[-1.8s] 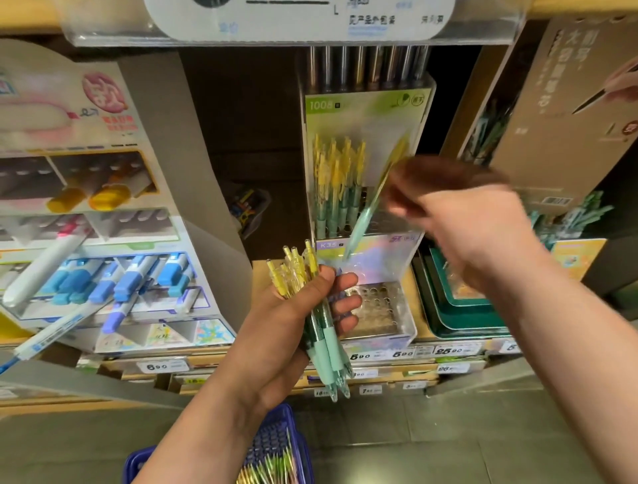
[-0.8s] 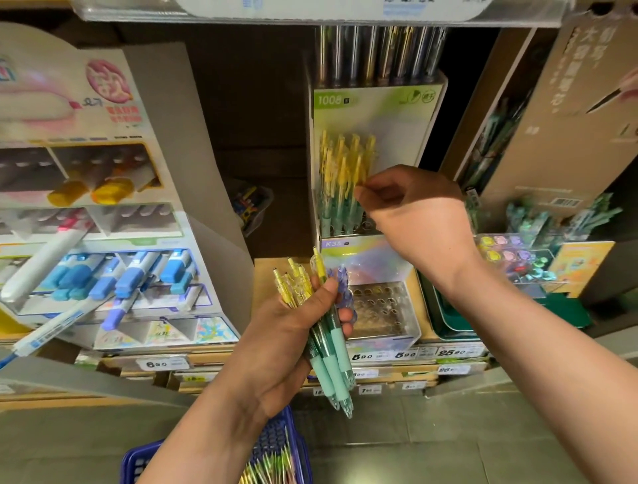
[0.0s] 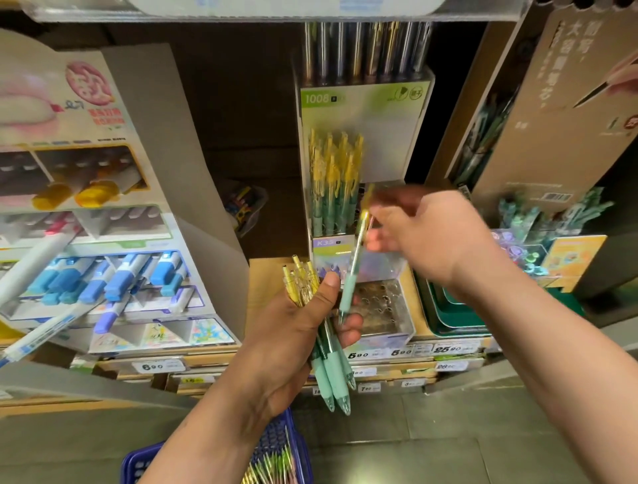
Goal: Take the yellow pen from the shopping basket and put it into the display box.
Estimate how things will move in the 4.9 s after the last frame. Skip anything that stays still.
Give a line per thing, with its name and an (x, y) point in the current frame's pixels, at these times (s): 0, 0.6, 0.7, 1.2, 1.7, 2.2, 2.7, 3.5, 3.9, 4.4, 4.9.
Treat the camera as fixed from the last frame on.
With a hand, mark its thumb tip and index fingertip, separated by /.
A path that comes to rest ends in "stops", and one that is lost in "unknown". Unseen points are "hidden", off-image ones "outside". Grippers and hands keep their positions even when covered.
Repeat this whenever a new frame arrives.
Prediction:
bunch of yellow and mint pens: (321, 331) (323, 329) (321, 328) (319, 333) (318, 335) (326, 333) (318, 339) (297, 341) (301, 344) (303, 341) (308, 339)
yellow and mint pen: (356, 256) (393, 147) (384, 152) (369, 160) (357, 183) (359, 187) hidden hidden hidden hidden hidden
yellow and mint pen: hidden hidden hidden hidden hidden hidden (332, 265) (320, 203) stops
yellow and mint pen: hidden hidden hidden hidden hidden hidden hidden hidden hidden (316, 310) (358, 166)
left hand: (339, 275)/(353, 283) (336, 267)/(342, 291) (337, 266)/(340, 291) (337, 274)/(340, 290) (337, 277)/(339, 296) (365, 295)/(365, 291) (343, 281)/(345, 301) (307, 280)/(319, 285) (304, 282)/(330, 287) (308, 270)/(347, 291) (309, 268)/(340, 281)
right hand: (377, 199)/(368, 211) (413, 120)/(401, 108) (407, 120)/(391, 114) (387, 124)/(376, 118) (361, 179)/(373, 165) (314, 266)/(329, 283) (333, 247)/(337, 242) (323, 196)/(321, 193) (323, 199)/(323, 204) (318, 268)/(318, 266) (374, 147)/(373, 139)

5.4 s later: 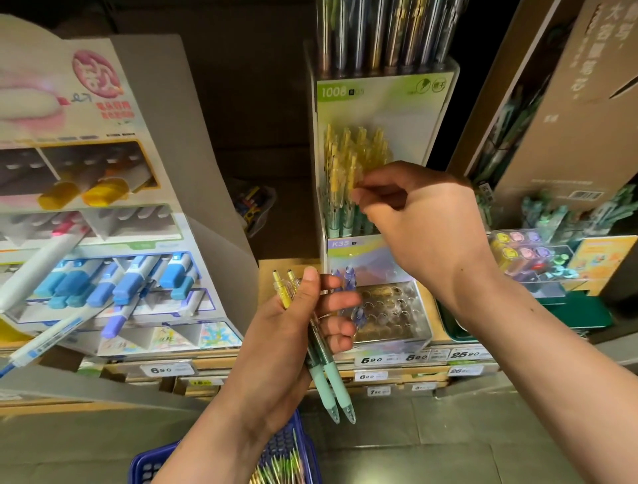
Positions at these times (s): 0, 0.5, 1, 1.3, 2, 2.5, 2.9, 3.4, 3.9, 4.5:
bunch of yellow and mint pens: (314, 345) (314, 344) (337, 353) hidden hidden hidden hidden hidden hidden hidden
yellow and mint pen: hidden hidden hidden (352, 282) (383, 174) (365, 195) stops
yellow and mint pen: hidden hidden hidden (335, 348) (336, 348) (342, 329) (365, 322) (374, 288) (423, 156) (381, 194)
left hand: (317, 271)/(349, 282) (315, 268)/(349, 281) (341, 269)/(381, 312) (357, 281)/(378, 302) (345, 276)/(361, 291) (332, 288)/(358, 278) (386, 296)/(392, 281) (382, 282)/(397, 277) (360, 277)/(379, 278) (362, 277)/(377, 274)
right hand: (356, 189)/(354, 185) (363, 204)/(375, 220) (341, 290)/(332, 293) (351, 260)/(352, 255) (386, 167)/(392, 155) (374, 208)/(367, 208) (352, 260)/(360, 253) (368, 247)/(380, 244) (442, 140)/(441, 125) (387, 190)/(385, 183)

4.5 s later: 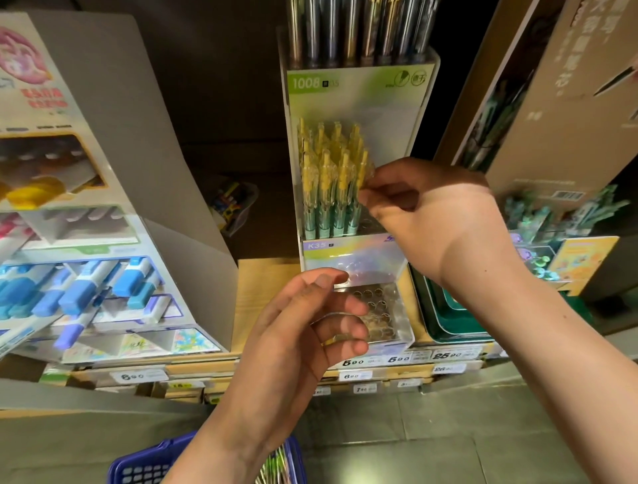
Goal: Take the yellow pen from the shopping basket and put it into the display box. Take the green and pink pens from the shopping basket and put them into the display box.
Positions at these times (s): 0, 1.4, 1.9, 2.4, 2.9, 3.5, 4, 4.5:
left hand: (334, 284)/(353, 279) outside outside outside outside outside outside outside
right hand: (363, 190)/(362, 183) outside outside outside (260, 476)/(266, 468) (242, 483)/(245, 461) outside/(232, 483) (213, 481)/(214, 483)

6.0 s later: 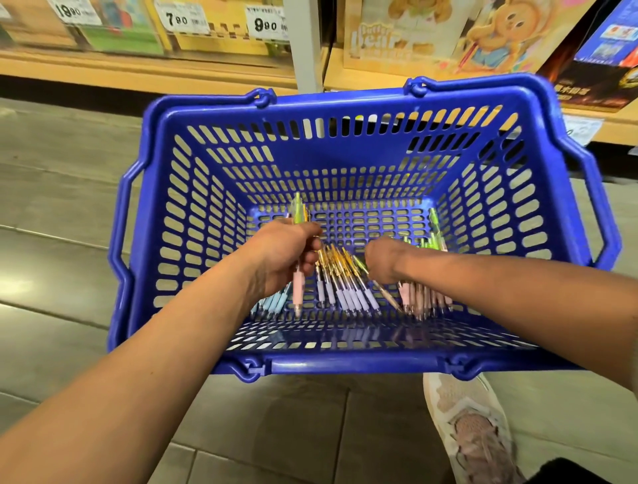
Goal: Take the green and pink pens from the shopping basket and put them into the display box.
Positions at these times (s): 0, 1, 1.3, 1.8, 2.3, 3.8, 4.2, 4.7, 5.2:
bunch of green and pink pens: (298, 255) (287, 252) (290, 251) (297, 250) (295, 255) (283, 246) (280, 245) (283, 245) (271, 239)
green and pink pen: hidden hidden (398, 277) (322, 253) (297, 250) hidden hidden hidden hidden
green and pink pen: hidden hidden hidden hidden hidden (384, 265) (384, 265) (385, 258) (305, 235)
left hand: (318, 228)/(322, 235) (298, 220)/(306, 226) (305, 222)/(309, 227) (306, 219)/(317, 229) (318, 214)/(312, 228) (299, 217)/(307, 224) (295, 212)/(299, 228) (303, 217)/(305, 228) (282, 208)/(291, 220)
right hand: (374, 273)/(379, 271) (374, 241)/(385, 237) (386, 256)/(386, 245) (317, 217)/(318, 214) (387, 261)/(399, 255) (323, 217)/(333, 236) (291, 240)/(299, 253) (375, 250)/(396, 255) (296, 228)/(301, 223)

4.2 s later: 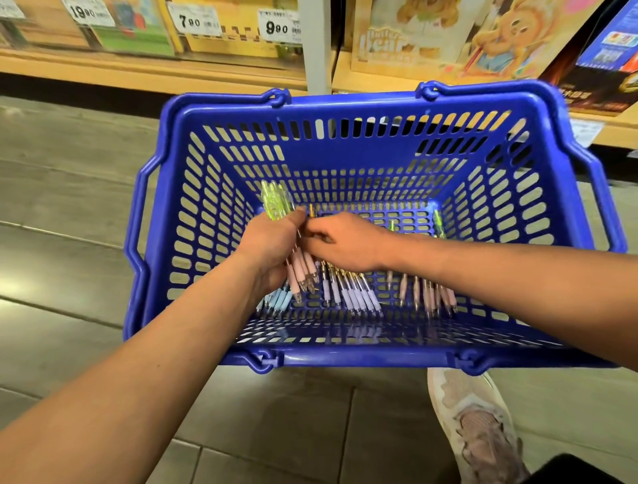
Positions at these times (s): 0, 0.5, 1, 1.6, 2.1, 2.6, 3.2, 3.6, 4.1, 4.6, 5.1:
bunch of green and pink pens: (289, 242) (293, 242) (281, 236) (280, 240) (289, 243) (297, 243) (296, 249) (300, 245) (304, 248) (302, 245) (331, 232)
green and pink pen: (391, 261) (390, 257) (316, 232) (293, 248) hidden hidden hidden hidden hidden hidden hidden
green and pink pen: hidden hidden (403, 274) (403, 274) (405, 275) (329, 246) (309, 249) hidden hidden hidden hidden
green and pink pen: hidden hidden hidden hidden hidden hidden hidden (405, 283) (418, 291) (397, 278) (397, 278)
green and pink pen: hidden hidden hidden hidden hidden hidden hidden hidden hidden (356, 247) (392, 211)
left hand: (305, 209)/(307, 226) (312, 215)/(314, 225) (292, 206)/(300, 218) (293, 217)/(298, 227) (309, 221)/(309, 230) (317, 224)/(318, 233) (325, 225)/(322, 237) (327, 226)/(325, 235) (330, 229)/(326, 238) (326, 225)/(326, 234) (365, 200)/(362, 218)
right hand: (300, 237)/(308, 250) (380, 250)/(401, 254) (305, 226)/(310, 221) (344, 224)/(351, 232) (401, 251)/(399, 241) (324, 210)/(318, 201) (308, 182)/(305, 196) (400, 258)/(420, 247) (416, 253)/(410, 246) (362, 227)/(355, 222) (373, 185)/(359, 183)

